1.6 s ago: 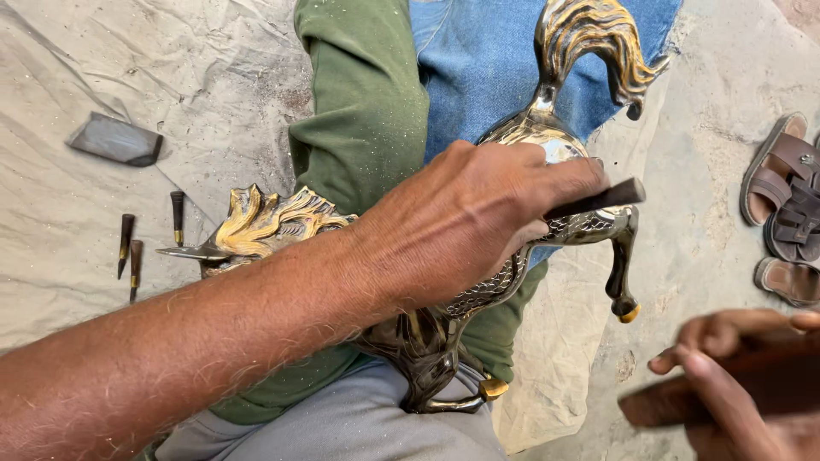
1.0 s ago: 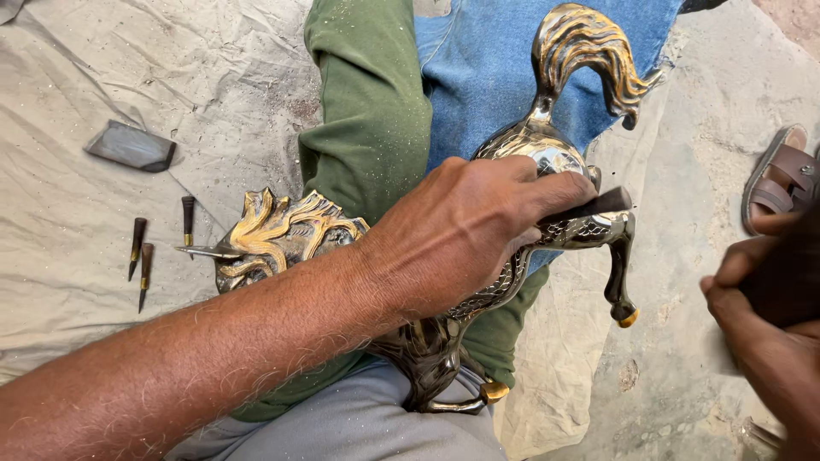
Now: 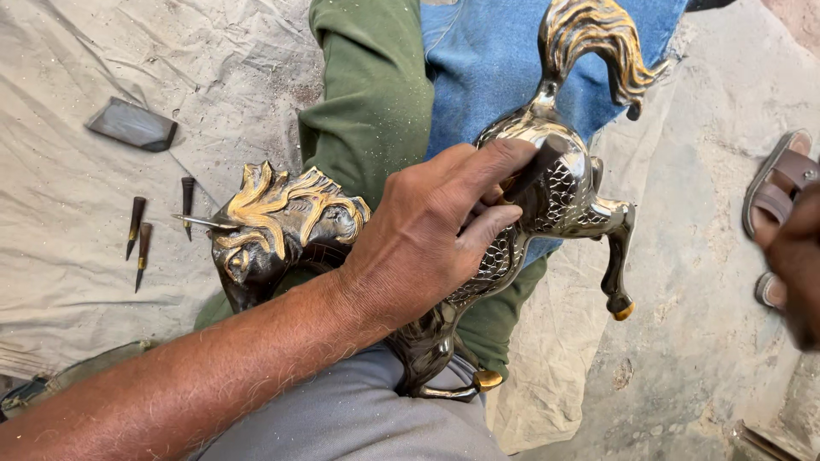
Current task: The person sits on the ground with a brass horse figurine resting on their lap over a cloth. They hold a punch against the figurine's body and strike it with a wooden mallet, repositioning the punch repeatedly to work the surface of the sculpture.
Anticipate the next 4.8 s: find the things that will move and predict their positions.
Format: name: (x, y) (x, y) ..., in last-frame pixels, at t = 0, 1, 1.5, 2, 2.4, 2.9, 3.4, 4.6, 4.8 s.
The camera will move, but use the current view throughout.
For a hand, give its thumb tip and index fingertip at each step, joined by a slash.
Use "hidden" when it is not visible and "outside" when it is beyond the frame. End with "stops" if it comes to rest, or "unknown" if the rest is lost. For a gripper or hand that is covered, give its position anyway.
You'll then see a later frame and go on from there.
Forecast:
dark metal punch: (533, 172) (570, 181) (578, 198) (512, 167) (491, 165) (534, 173) (579, 256) (515, 158) (511, 163)
wooden mallet stick: (704, 188) (779, 326) (738, 201) (689, 102) (702, 126) (716, 152) (779, 349) (816, 67) (752, 52)
left hand: (520, 214)/(540, 142) (540, 221)/(591, 157) (531, 217)/(582, 175) (510, 212)/(507, 153) (503, 211)/(473, 177) (525, 219)/(539, 162) (542, 235)/(577, 241) (510, 211)/(509, 151) (511, 211)/(501, 152)
right hand: (744, 249)/(761, 253) (672, 331)/(701, 320) (721, 278)/(746, 266) (726, 173)/(739, 164) (735, 134)/(746, 118) (743, 250)/(758, 237) (653, 324)/(690, 317) (779, 197)/(787, 182) (776, 174)/(788, 157)

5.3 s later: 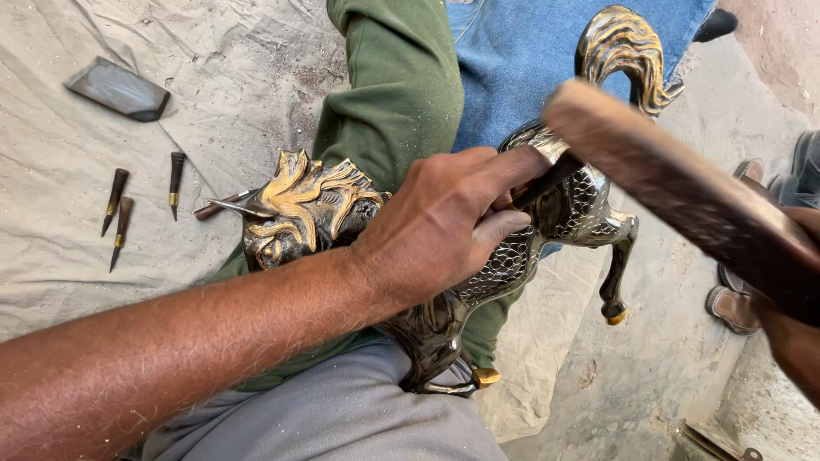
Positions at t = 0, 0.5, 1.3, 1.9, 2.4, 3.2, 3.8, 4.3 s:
dark metal punch: (546, 181) (578, 241) (584, 221) (572, 215) (531, 174) (575, 118) (573, 112) (584, 100)
wooden mallet stick: (692, 205) (709, 293) (742, 288) (741, 254) (753, 130) (745, 244) (639, 310) (722, 326)
left hand: (530, 222)/(548, 164) (533, 242)/(588, 227) (536, 244)/(589, 204) (537, 233)/(585, 202) (517, 212)/(535, 158) (550, 163)/(581, 96) (547, 161)/(575, 100) (559, 154)/(590, 77)
right hand: (737, 273)/(758, 265) (668, 343)/(694, 345) (660, 338)/(686, 330) (689, 326)/(710, 316) (721, 245)/(733, 242) (644, 296)/(656, 270) (561, 351)/(579, 314) (651, 315)/(711, 283)

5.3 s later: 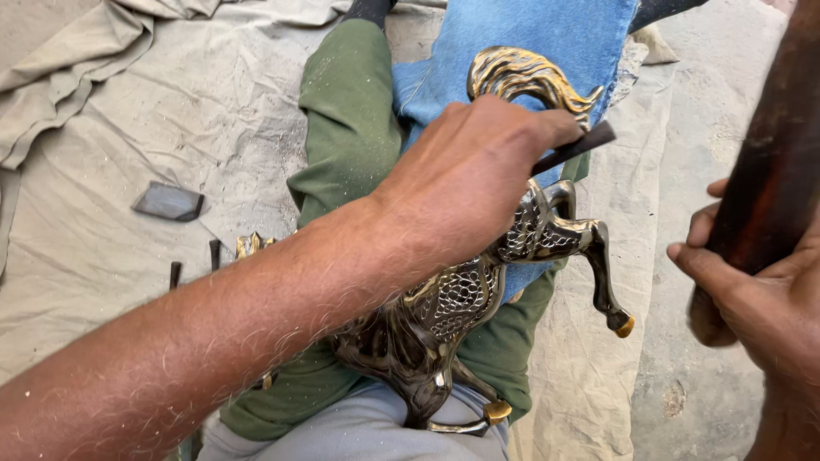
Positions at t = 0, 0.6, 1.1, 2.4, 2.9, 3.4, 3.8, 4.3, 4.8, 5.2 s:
dark metal punch: (570, 149) (537, 147) (499, 154) (393, 145) (456, 120) (566, 145) (581, 160) (592, 196) (563, 22) (584, 133)
wooden mallet stick: (773, 166) (813, 119) (679, 100) (586, 286) (533, 297) (696, 353) (705, 267) (659, 291) (649, 345) (628, 316)
left hand: (515, 154)/(572, 125) (507, 191)/(532, 117) (496, 194)/(505, 126) (417, 190)/(402, 146) (463, 178)/(467, 125) (530, 181)/(571, 128) (536, 184)/(596, 141) (534, 190)/(599, 180) (529, 109)/(575, 22) (532, 172)/(573, 128)
right hand: (676, 256)/(707, 212) (731, 229)/(761, 171) (720, 208)/(723, 186) (506, 359)/(533, 286) (446, 355)/(486, 302) (600, 354)/(650, 324) (628, 345)/(663, 315) (613, 362)/(639, 349) (555, 381)/(576, 360) (552, 374)/(568, 338)

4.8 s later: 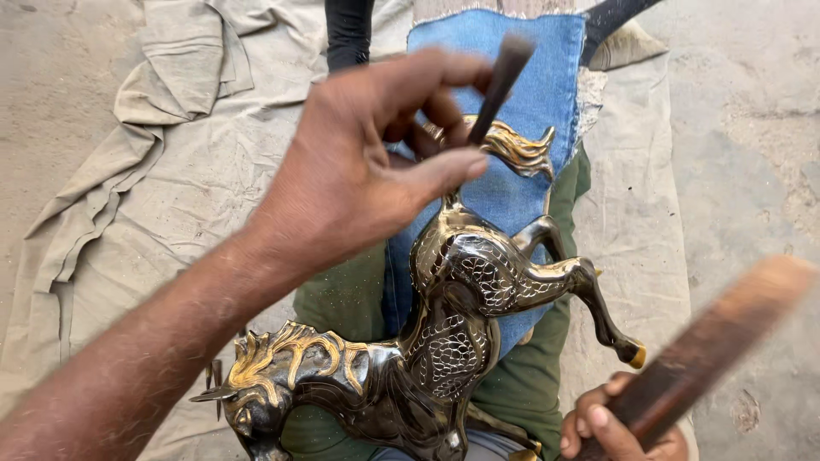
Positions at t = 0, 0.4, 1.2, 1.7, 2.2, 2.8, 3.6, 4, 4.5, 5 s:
dark metal punch: (496, 93) (552, 177) (570, 237) (596, 181) (462, 192) (490, 200) (563, 254) (561, 274) (568, 234) (506, 214)
wooden mallet stick: (692, 361) (660, 333) (726, 392) (716, 411) (778, 309) (683, 110) (782, 401) (746, 388) (752, 428) (732, 244)
left hand: (484, 174)/(506, 92) (509, 222)/(540, 174) (518, 251)/(578, 223) (525, 224)/(583, 180) (474, 238)/(460, 187) (488, 248)/(479, 179) (511, 247)/(566, 233) (525, 262)/(571, 257) (532, 247)/(582, 218) (490, 255)/(504, 190)
right hand: (595, 412)/(616, 385) (588, 406)/(601, 363) (615, 390)/(655, 374) (603, 390)/(639, 371) (696, 318)/(737, 276) (721, 187)/(725, 165) (680, 378)/(714, 371) (601, 392)/(632, 393) (618, 393)/(655, 389) (723, 338)/(765, 270)

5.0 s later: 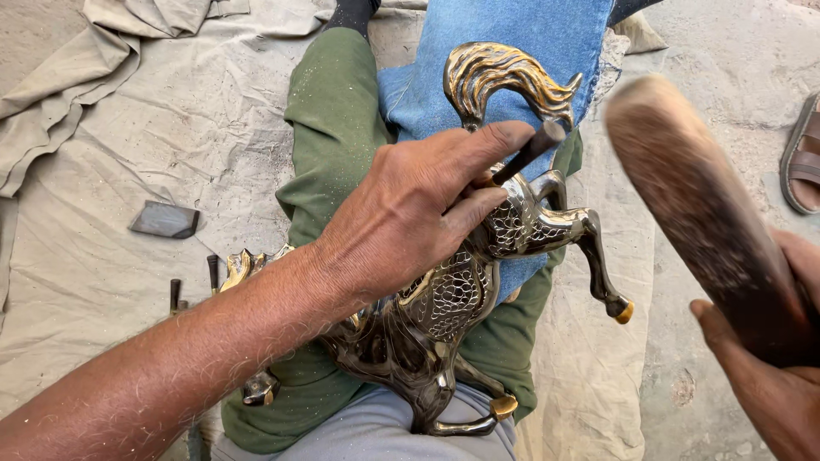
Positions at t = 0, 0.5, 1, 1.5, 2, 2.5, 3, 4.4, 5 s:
dark metal punch: (525, 155) (519, 162) (487, 165) (503, 139) (492, 132) (540, 156) (573, 188) (607, 209) (534, 166)
wooden mallet stick: (711, 224) (696, 199) (672, 151) outside (780, 62) (699, 130) (783, 271) (706, 392) (756, 258)
left hand: (500, 200)/(530, 127) (499, 202)/(517, 137) (487, 201)/(492, 144) (502, 188)/(500, 121) (499, 187)/(490, 120) (518, 194)/(539, 133) (527, 194)/(580, 162) (552, 216)/(606, 206) (513, 209)/(543, 146)
right hand: (690, 310)/(736, 249) (721, 279)/(749, 253) (745, 251)/(764, 245) (743, 188)/(767, 185) (720, 157)/(754, 154) (706, 218)/(747, 198) (657, 301)/(694, 281) (585, 329)/(613, 333) (739, 328)/(778, 288)

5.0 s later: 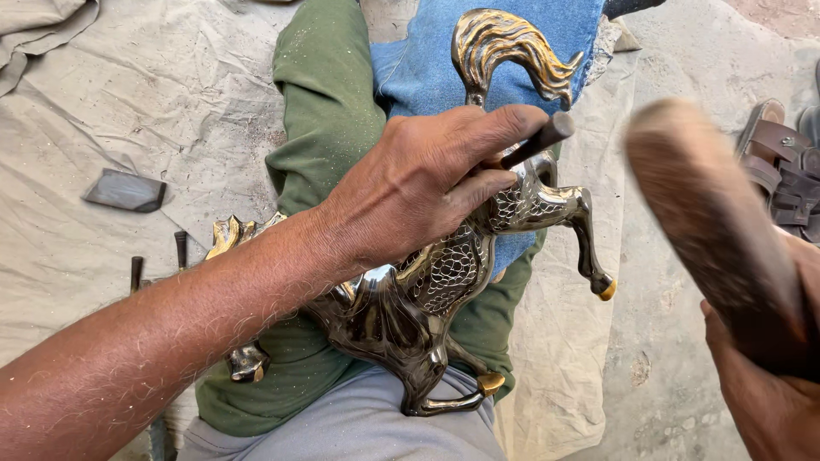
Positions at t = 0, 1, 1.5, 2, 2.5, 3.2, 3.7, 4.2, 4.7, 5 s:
dark metal punch: (533, 143) (515, 171) (513, 127) (519, 128) (565, 155) (577, 212) (566, 235) (554, 164) (565, 179) (553, 176)
wooden mallet stick: (720, 243) (703, 226) (750, 119) (786, 74) (716, 201) (758, 358) (681, 375) (801, 248) outside outside
left hand: (508, 187)/(544, 122) (507, 190)/(525, 143) (511, 177)/(507, 121) (512, 177)/(516, 114) (529, 188)/(565, 140) (528, 210)/(557, 196) (541, 223)/(579, 227) (528, 193)/(561, 135) (526, 201)/(567, 157) (522, 203)/(552, 158)
right hand: (702, 308)/(739, 271) (736, 290)/(769, 257) (752, 276)/(786, 247) (752, 232)/(781, 207) (716, 273)/(753, 248) (631, 312)/(656, 316) (583, 316)/(609, 321) (723, 334)/(738, 287) (790, 322)/(810, 284) (800, 303)/(819, 264)

